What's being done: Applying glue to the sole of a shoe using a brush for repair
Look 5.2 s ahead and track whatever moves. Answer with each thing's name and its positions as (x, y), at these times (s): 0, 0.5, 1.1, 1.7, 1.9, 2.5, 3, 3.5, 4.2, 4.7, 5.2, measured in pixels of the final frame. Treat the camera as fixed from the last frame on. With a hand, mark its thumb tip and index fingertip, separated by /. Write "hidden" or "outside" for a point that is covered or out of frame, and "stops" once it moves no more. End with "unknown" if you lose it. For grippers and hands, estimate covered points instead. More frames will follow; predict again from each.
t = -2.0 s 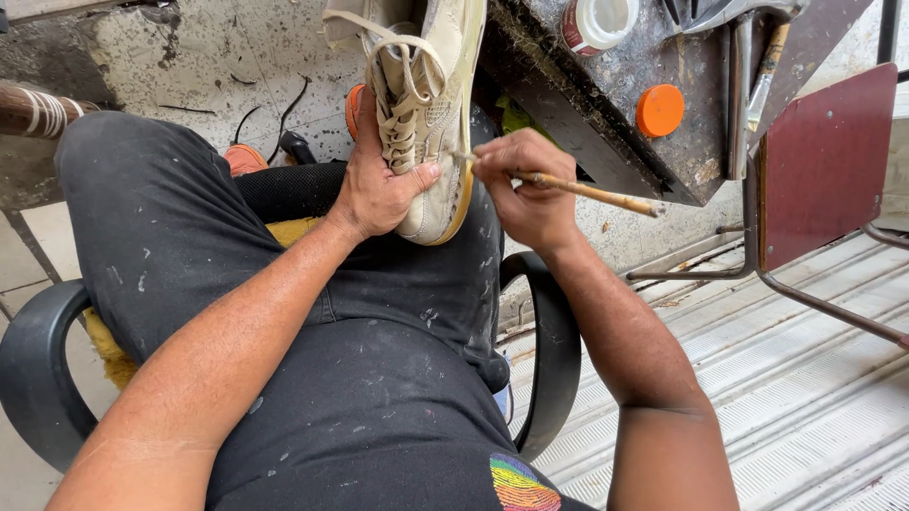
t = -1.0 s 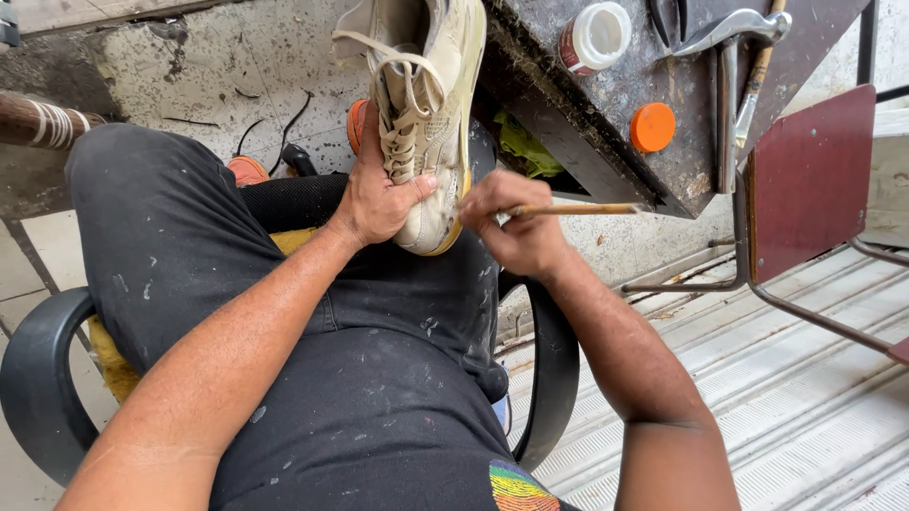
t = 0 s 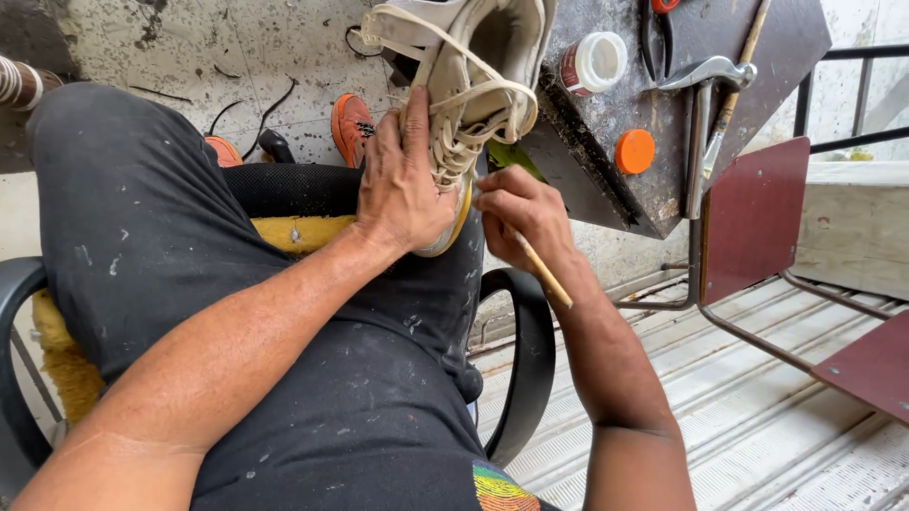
cream sneaker with yellow sole: (466, 106) (453, 116) (450, 95) (458, 78) (464, 88) (459, 86) (461, 83) (459, 91) (435, 106) (434, 105) (450, 103)
wooden-handled glue brush: (525, 248) (754, 159) (711, 55) (692, 166) (603, 209) (526, 201) (537, 191) (568, 180) (544, 208) (546, 204) (551, 191)
left hand: (459, 183)/(417, 90) (458, 217)/(404, 102) (441, 185)/(391, 80) (448, 168)/(405, 83) (457, 169)/(406, 88) (456, 170)/(417, 93) (458, 176)/(416, 94) (455, 171)/(413, 92) (440, 178)/(379, 87) (442, 178)/(383, 89) (450, 181)/(397, 98)
right hand: (490, 211)/(475, 217) (654, 125)/(657, 123) (640, 60)/(652, 49) (637, 132)/(646, 140) (521, 207)/(527, 213) (473, 212)/(462, 216) (478, 185)/(475, 193) (490, 195)/(505, 193) (468, 206)/(482, 211) (479, 181)/(490, 192) (477, 176)/(489, 186)

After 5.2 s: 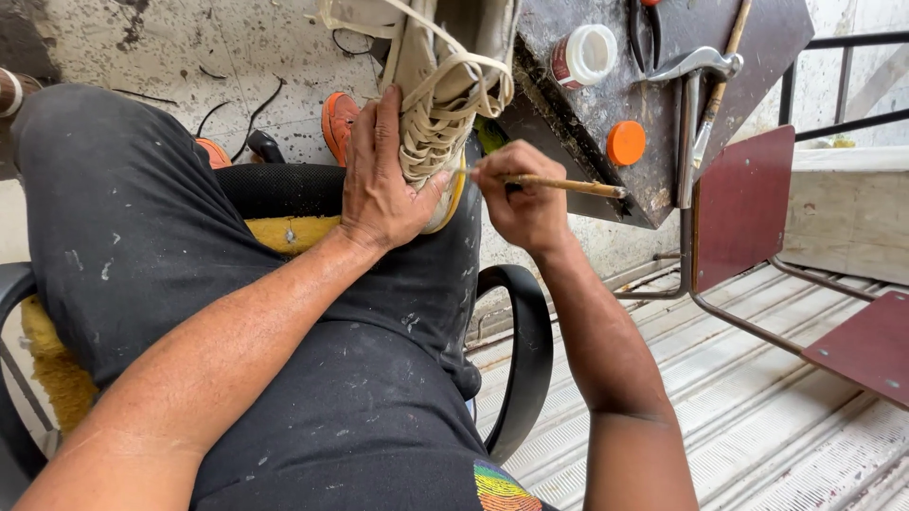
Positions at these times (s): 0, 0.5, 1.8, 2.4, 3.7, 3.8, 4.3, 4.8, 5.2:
cream sneaker with yellow sole: (445, 97) (435, 98) (420, 84) (408, 105) (405, 111) (407, 113) (449, 109) (441, 104) (425, 107)
wooden-handled glue brush: (547, 182) (559, 203) (706, 66) (563, 213) (520, 250) (522, 238) (505, 246) (508, 257) (521, 237)
left hand: (446, 174)/(392, 92) (450, 171)/(380, 95) (439, 185)/(366, 85) (431, 182)/(355, 93) (431, 187)/(354, 102) (432, 189)/(357, 102) (453, 184)/(399, 118) (451, 190)/(393, 110) (442, 190)/(371, 102)
right hand: (473, 169)/(486, 178) (488, 232)/(503, 229) (662, 52)/(673, 50) (489, 217)/(501, 215) (454, 234)/(464, 241) (456, 231)/(466, 237) (458, 234)/(460, 243) (461, 235)/(459, 245) (471, 205)/(472, 221)

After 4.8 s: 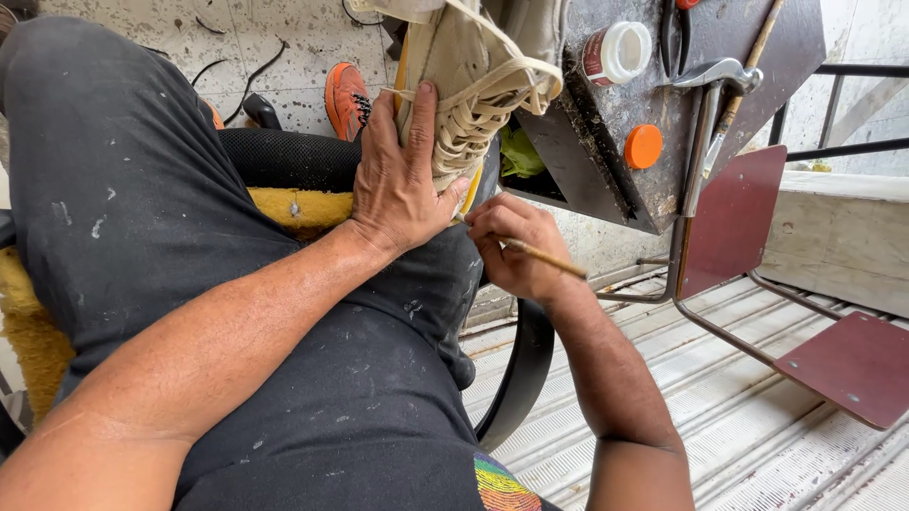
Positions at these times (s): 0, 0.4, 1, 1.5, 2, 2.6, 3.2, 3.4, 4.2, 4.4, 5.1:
cream sneaker with yellow sole: (472, 85) (452, 86) (439, 90) (446, 86) (435, 90) (430, 76) (437, 108) (438, 108) (442, 112) (439, 113) (436, 119)
wooden-handled glue brush: (525, 248) (542, 229) (558, 210) (562, 176) (556, 198) (632, 238) (716, 62) (740, 73) (570, 185) (555, 184) (558, 208)
left hand: (468, 175)/(425, 87) (459, 175)/(400, 76) (447, 174)/(391, 75) (453, 174)/(394, 71) (442, 178)/(385, 77) (441, 126)/(380, 69) (448, 152)/(390, 86) (454, 150)/(398, 90) (438, 148)/(394, 86) (440, 153)/(394, 93) (440, 155)/(394, 94)
right hand: (479, 222)/(477, 232) (494, 192)/(493, 208) (493, 187)/(504, 199) (513, 147)/(518, 157) (492, 167)/(505, 180) (556, 187)/(558, 203) (660, 54)/(672, 47) (678, 55)/(692, 52) (495, 179)/(506, 178) (480, 180)/(492, 184) (477, 200)/(488, 212)

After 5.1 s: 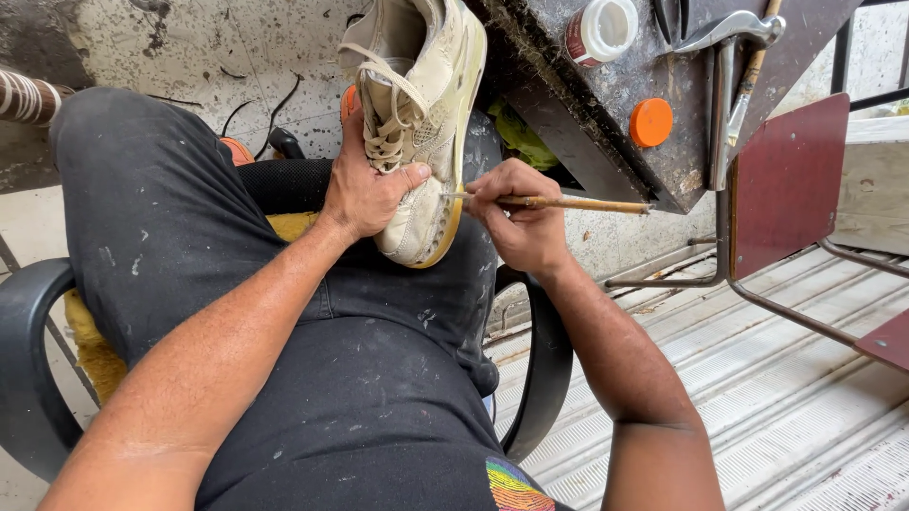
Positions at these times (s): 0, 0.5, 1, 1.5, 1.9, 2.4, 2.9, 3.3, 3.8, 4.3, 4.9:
cream sneaker with yellow sole: (419, 128) (419, 129) (422, 125) (407, 130) (368, 129) (392, 268) (405, 237) (393, 235) (388, 251) (397, 258) (385, 247)
wooden-handled glue brush: (547, 202) (537, 224) (534, 197) (550, 260) (550, 178) (536, 147) (718, 101) (747, 66) (697, 25) (711, 52) (592, 230)
left hand: (426, 163)/(377, 111) (422, 166)/(374, 112) (430, 170)/(380, 111) (428, 165)/(366, 119) (402, 188)/(376, 172) (471, 265)/(453, 147) (491, 178)/(429, 164) (454, 186)/(416, 170) (464, 193)/(421, 168) (492, 187)/(435, 180) (465, 189)/(420, 179)
right hand: (463, 204)/(475, 214) (454, 222)/(460, 233) (473, 159)/(472, 170) (483, 265)/(482, 269) (456, 233)/(492, 174) (480, 219)/(469, 177) (664, 101)/(622, 112) (672, 48)/(664, 37) (637, 17)/(646, 3) (689, 35)/(697, 40) (518, 203)/(536, 202)

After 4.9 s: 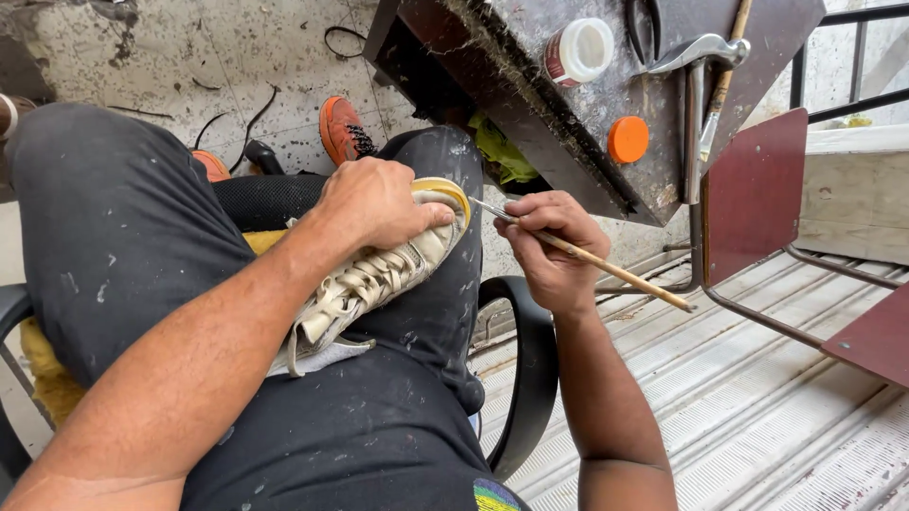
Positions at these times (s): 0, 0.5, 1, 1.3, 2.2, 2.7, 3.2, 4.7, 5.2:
cream sneaker with yellow sole: (372, 270) (373, 273) (372, 273) (370, 275) (347, 315) (356, 324) (340, 301) (360, 301) (369, 310)
wooden-handled glue brush: (579, 253) (528, 273) (505, 272) (507, 278) (686, 292) (698, 81) (700, 55) (588, 282) (577, 280)
left hand: (453, 211)/(407, 199) (453, 213)/(404, 197) (456, 211)/(401, 197) (453, 217)/(402, 200) (434, 262)/(392, 230) (449, 280)/(398, 232) (419, 271)/(385, 214) (443, 229)/(390, 193) (446, 243)/(398, 161)
right hand: (507, 226)/(524, 226) (468, 219)/(470, 230) (459, 223)/(451, 235) (458, 226)/(452, 240) (634, 236)/(642, 242) (637, 69)/(643, 58) (624, 56)/(631, 43) (488, 231)/(506, 232) (470, 231)/(484, 247)

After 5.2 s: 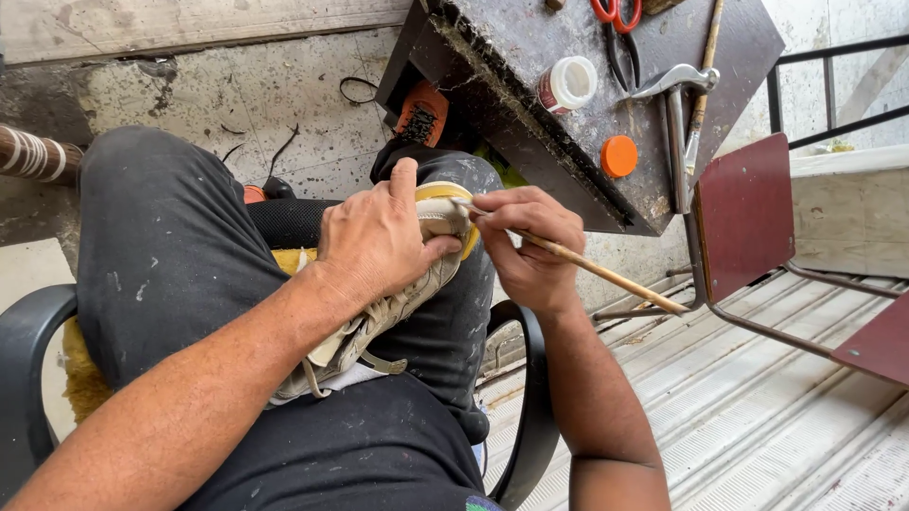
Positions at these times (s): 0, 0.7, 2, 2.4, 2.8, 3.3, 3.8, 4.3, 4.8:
cream sneaker with yellow sole: (384, 301) (379, 310) stops
wooden-handled glue brush: (568, 255) (570, 258) (566, 277) (533, 316) (535, 305) (550, 313) (548, 317) (545, 264) (573, 271)
left hand: (451, 239)/(408, 167) (461, 267)/(420, 155) (463, 274)/(425, 161) (463, 275)/(421, 159) (462, 273)/(418, 158) (456, 263)/(414, 156) stops
right hand: (472, 218)/(485, 230) (466, 226)/(473, 240) (471, 243)/(481, 257) (466, 252)/(457, 267) (470, 241)/(463, 259) (489, 249)/(485, 263) (485, 247)/(480, 261) (449, 237)/(454, 253) (480, 240)/(486, 253)

